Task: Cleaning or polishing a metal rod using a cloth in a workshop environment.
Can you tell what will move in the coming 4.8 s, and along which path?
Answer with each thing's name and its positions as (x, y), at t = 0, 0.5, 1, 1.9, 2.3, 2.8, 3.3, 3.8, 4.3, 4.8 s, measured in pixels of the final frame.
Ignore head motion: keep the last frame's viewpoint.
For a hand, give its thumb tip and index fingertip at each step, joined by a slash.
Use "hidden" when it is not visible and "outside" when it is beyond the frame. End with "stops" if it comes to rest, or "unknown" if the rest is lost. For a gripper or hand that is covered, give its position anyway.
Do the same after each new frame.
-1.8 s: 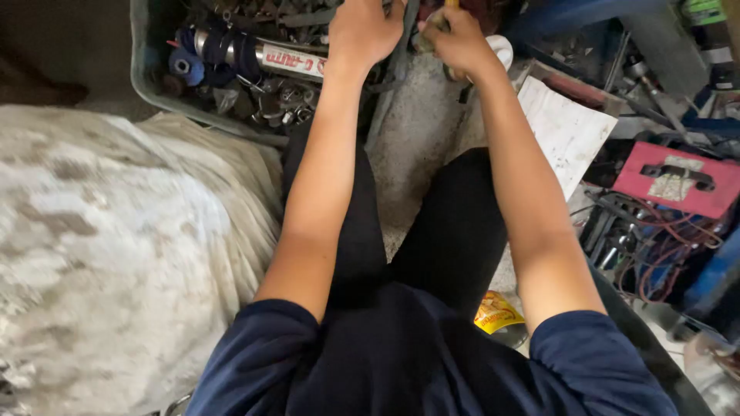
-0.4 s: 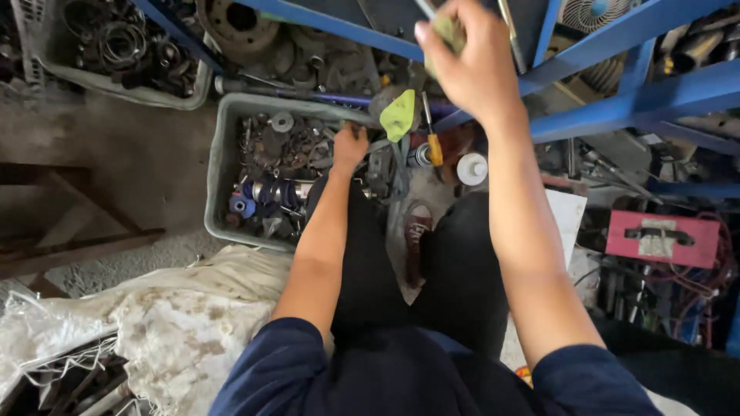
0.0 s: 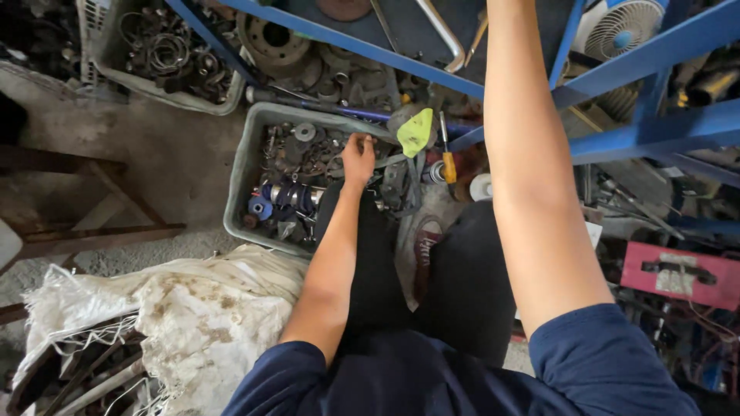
silver metal rod: hidden hidden hidden (415, 183) (428, 198) (433, 222) (410, 206) (422, 211) (424, 217) (409, 198)
olive green cloth: hidden hidden hidden (486, 259) (410, 306) (456, 143) (403, 275) (445, 153) (439, 189) (401, 227)
left hand: (368, 136)/(369, 138) (340, 95)/(343, 94) (318, 44)/(323, 25) (391, 118)/(417, 80) (415, 129)/(431, 91) (437, 148)/(480, 128) (407, 132)/(438, 87) (415, 140)/(438, 98) (428, 149)/(439, 87) (394, 129)/(399, 80)

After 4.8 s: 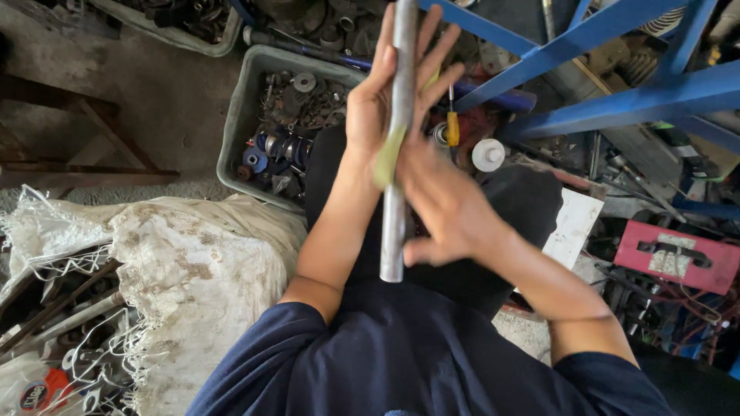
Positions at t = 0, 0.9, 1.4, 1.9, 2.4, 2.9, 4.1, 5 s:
silver metal rod: (400, 133) (406, 140) (415, 122) (419, 148) (414, 141) (416, 138) (403, 149) (448, 113)
olive green cloth: (388, 158) (399, 51) (371, 264) (414, 125) (414, 95) (415, 73) (389, 72) outside
left hand: (387, 49)/outside (388, 64)/(421, 48) (407, 58)/(419, 8) (416, 68)/(444, 23) (412, 54)/(433, 7) (409, 54)/(429, 15) (386, 57)/(405, 13) (456, 123)/(448, 69)
right hand: (399, 258)/(396, 159) (401, 110)/(425, 7) (406, 311)/(380, 253) (429, 133)/(413, 76) (452, 91)/(433, 77) (440, 66)/(427, 55) (408, 171)/(405, 91) (463, 56)/outside

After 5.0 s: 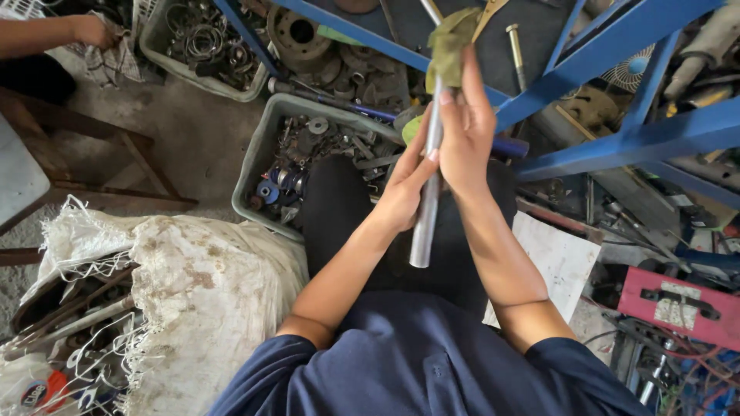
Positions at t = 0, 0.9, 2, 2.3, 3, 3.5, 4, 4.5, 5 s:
silver metal rod: (434, 144) (414, 140) (424, 134) (429, 132) (434, 130) (425, 133) (423, 135) (401, 121) (403, 104)
olive green cloth: (451, 49) (426, 83) (451, 63) (450, 56) (466, 37) (448, 50) (440, 46) (392, 87) (389, 135)
left hand: (439, 152)/(435, 107) (412, 149)/(412, 117) (415, 149)/(426, 109) (427, 157)/(424, 116) (431, 151)/(432, 107) (426, 152)/(425, 104) (423, 149)/(423, 103) (391, 116)/(404, 85) (388, 100)/(393, 65)
right hand: (445, 96)/(473, 48) (425, 143)/(430, 79) (436, 132)/(450, 66) (421, 128)/(441, 72) (443, 112)/(463, 56) (430, 127)/(457, 66) (425, 118)/(453, 60) (396, 155)/(410, 94) (371, 215)/(399, 146)

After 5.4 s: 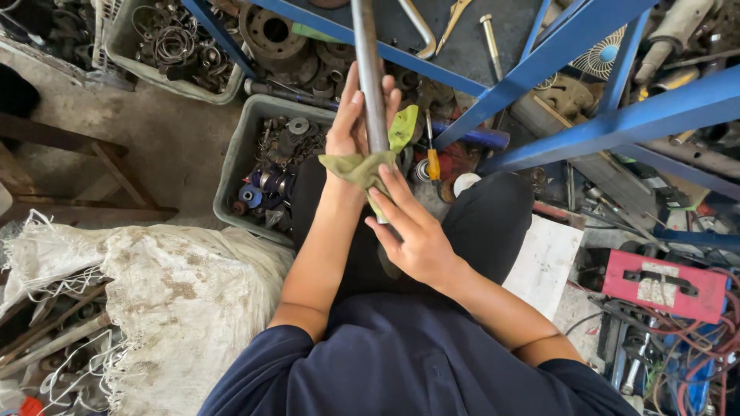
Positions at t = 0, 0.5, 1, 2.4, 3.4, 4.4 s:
silver metal rod: (373, 102) (394, 100) (397, 128) (394, 134) (394, 137) (410, 155)
olive green cloth: (362, 173) (359, 201) (375, 101) (370, 113) (369, 215) (418, 79)
left hand: (356, 95)/(357, 61) (377, 98)/(383, 60) (359, 98)/(401, 75) (334, 116)/(383, 97) (340, 115)/(386, 86) (373, 131)/(413, 111)
right hand: (368, 226)/(372, 189) (373, 247)/(367, 214) (392, 215)/(390, 133) (403, 160)/(392, 98) (385, 260)/(371, 229) (415, 140)/(417, 73)

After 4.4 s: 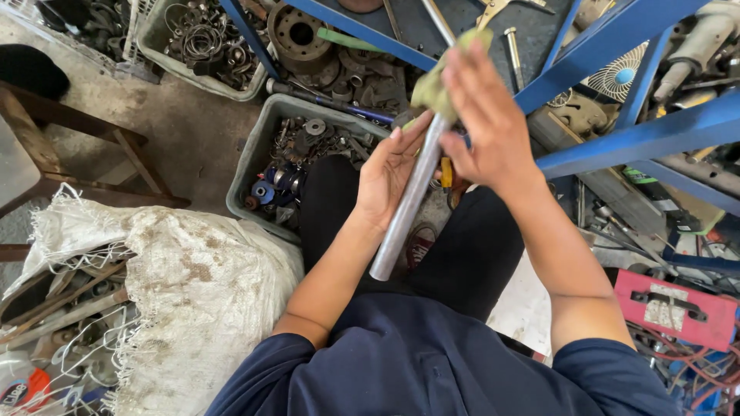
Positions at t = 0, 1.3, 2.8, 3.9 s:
silver metal rod: (428, 156) (379, 144) (421, 130) (421, 115)
olive green cloth: (443, 81) (395, 211) (408, 60) (427, 45)
left hand: (394, 130)/(433, 114) (342, 81)/(330, 54) (413, 153)/(426, 126) (407, 142)/(421, 110)
right hand: (436, 140)/(442, 76) (420, 244)/(424, 226) (448, 54)/(432, 60) (446, 76)/(436, 23)

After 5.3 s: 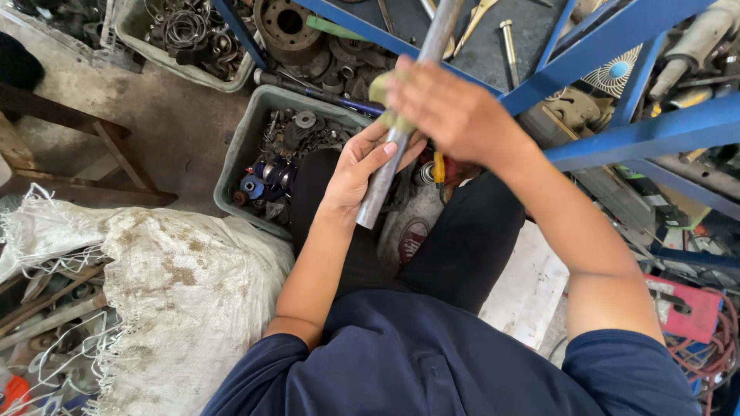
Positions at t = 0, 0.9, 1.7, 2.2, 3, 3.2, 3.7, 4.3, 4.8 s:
silver metal rod: (409, 110) (397, 92) (411, 105) (397, 90) (408, 112) (396, 102) (403, 97) (416, 115) (398, 101)
olive green cloth: (390, 98) (370, 188) (434, 37) (337, 196) (405, 35) (368, 124) (351, 211) (423, 16) (372, 163)
left hand: (395, 147)/(405, 110) (359, 108)/(400, 86) (384, 135)/(397, 107) (367, 126)/(383, 93) (387, 150)/(399, 105) (371, 136)/(385, 101) (380, 134)/(403, 93) (395, 153)/(408, 107) (355, 126)/(388, 97)
right hand: (419, 107)/(392, 91) (391, 220)/(366, 205) (468, 45)/(438, 1) (386, 236)/(356, 219) (441, 63)/(411, 38) (406, 165)/(376, 145) (389, 244)/(363, 231) (465, 38)/outside (387, 231)/(363, 213)

